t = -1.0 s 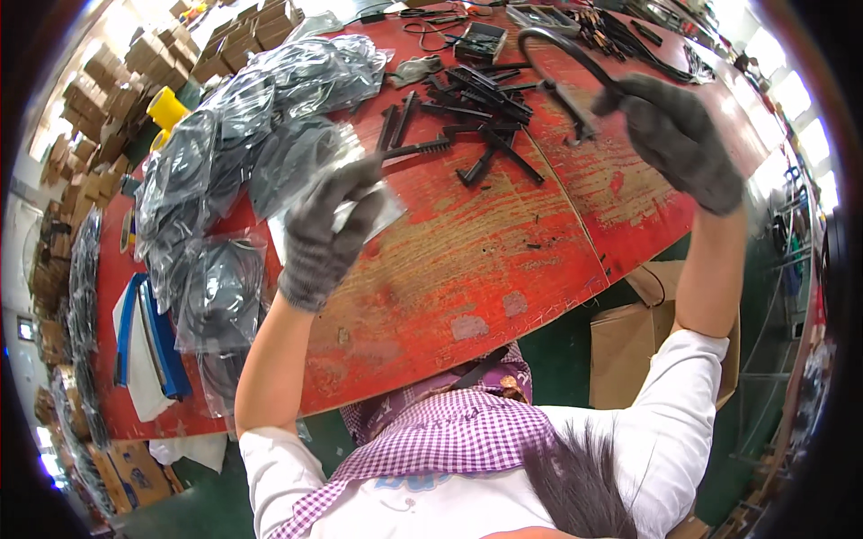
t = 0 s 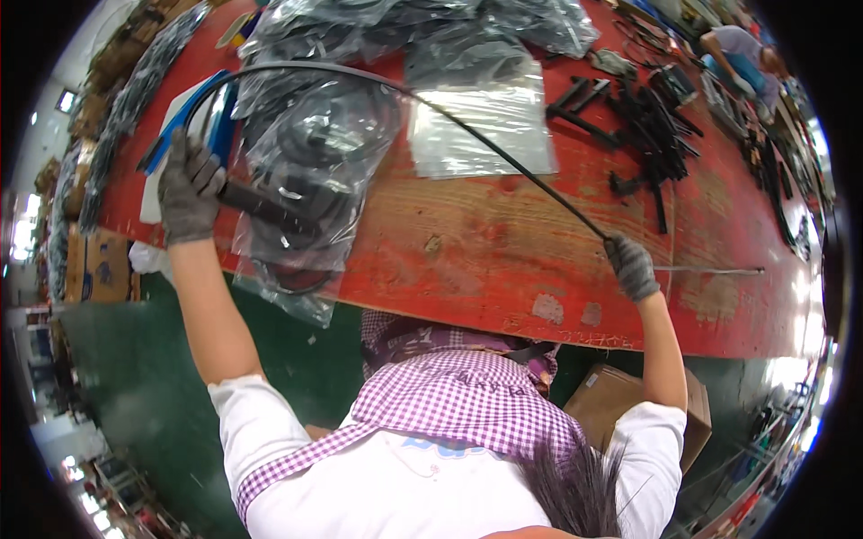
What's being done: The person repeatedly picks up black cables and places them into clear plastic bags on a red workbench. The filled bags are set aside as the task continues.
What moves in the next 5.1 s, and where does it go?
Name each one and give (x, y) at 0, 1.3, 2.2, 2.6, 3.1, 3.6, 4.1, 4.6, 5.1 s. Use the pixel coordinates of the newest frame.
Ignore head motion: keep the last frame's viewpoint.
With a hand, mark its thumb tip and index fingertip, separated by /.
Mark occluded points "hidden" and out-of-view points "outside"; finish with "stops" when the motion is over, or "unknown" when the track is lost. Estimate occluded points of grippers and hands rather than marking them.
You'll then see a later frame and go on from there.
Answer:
black cable with clamp handle: (402, 90) (491, 221) (515, 231) (496, 248) (488, 259) (480, 268) (479, 268) (473, 267) (471, 269)
black wire brush tool: (659, 202) (659, 202) (659, 202) (659, 202) (659, 202) (659, 202) (583, 207) (483, 251) (481, 259)
left hand: (188, 140)/(202, 131) (490, 105)/(494, 134) (527, 312)/(506, 294) (457, 216)/(449, 202) (460, 257)/(473, 232) (435, 248)/(432, 221) (431, 241)/(430, 213) stops
right hand: (600, 249)/(602, 246) (514, 117)/(545, 109) (573, 215)/(549, 220) (535, 247)/(544, 225) (536, 246)/(544, 226) (618, 221)/(636, 208) (575, 255)/(575, 247) (512, 241)/(534, 212) (488, 162)/(490, 152)

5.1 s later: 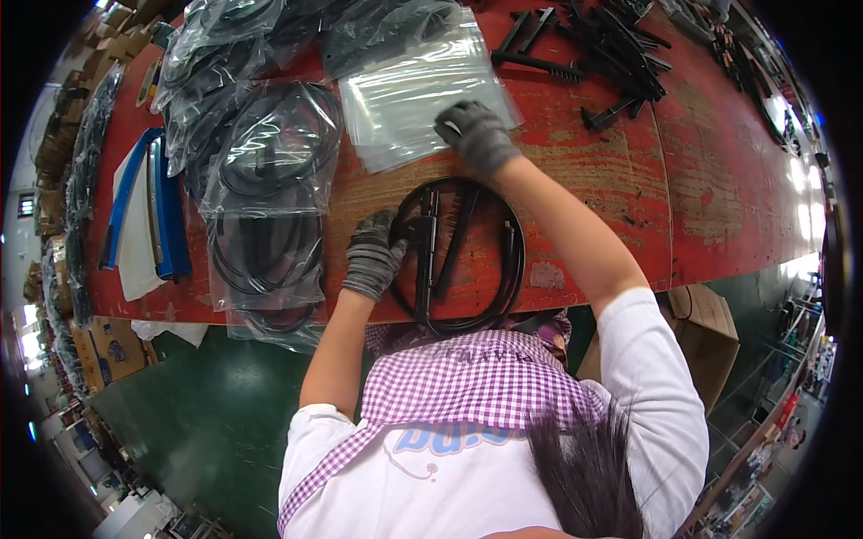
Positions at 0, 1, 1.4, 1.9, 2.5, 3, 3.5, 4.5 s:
black cable with clamp handle: (454, 255) (457, 256) (457, 256) (457, 256) (457, 256) (457, 256) (443, 271) (172, 160)
black wire brush tool: (456, 243) (456, 243) (456, 243) (456, 243) (456, 243) (456, 243) (441, 281) (163, 167)
clear plastic bag: (425, 97) (423, 103) (427, 90) (428, 96) (461, 123) (485, 171) (441, 262) (172, 162)
left hand: (403, 240)/(393, 212) (395, 204)/(392, 198) (419, 119)/(425, 110) (384, 145)/(390, 124) (398, 179)/(415, 148) (399, 231)/(391, 219) (400, 344)/(401, 331) (105, 272)/(99, 256)
right hand: (440, 136)/(439, 124) (413, 86)/(424, 87) (405, 82)/(425, 83) (477, 119)/(477, 101) (529, 192)/(522, 156) (531, 264)/(508, 236) (522, 346)/(508, 336) (279, 3)/outside

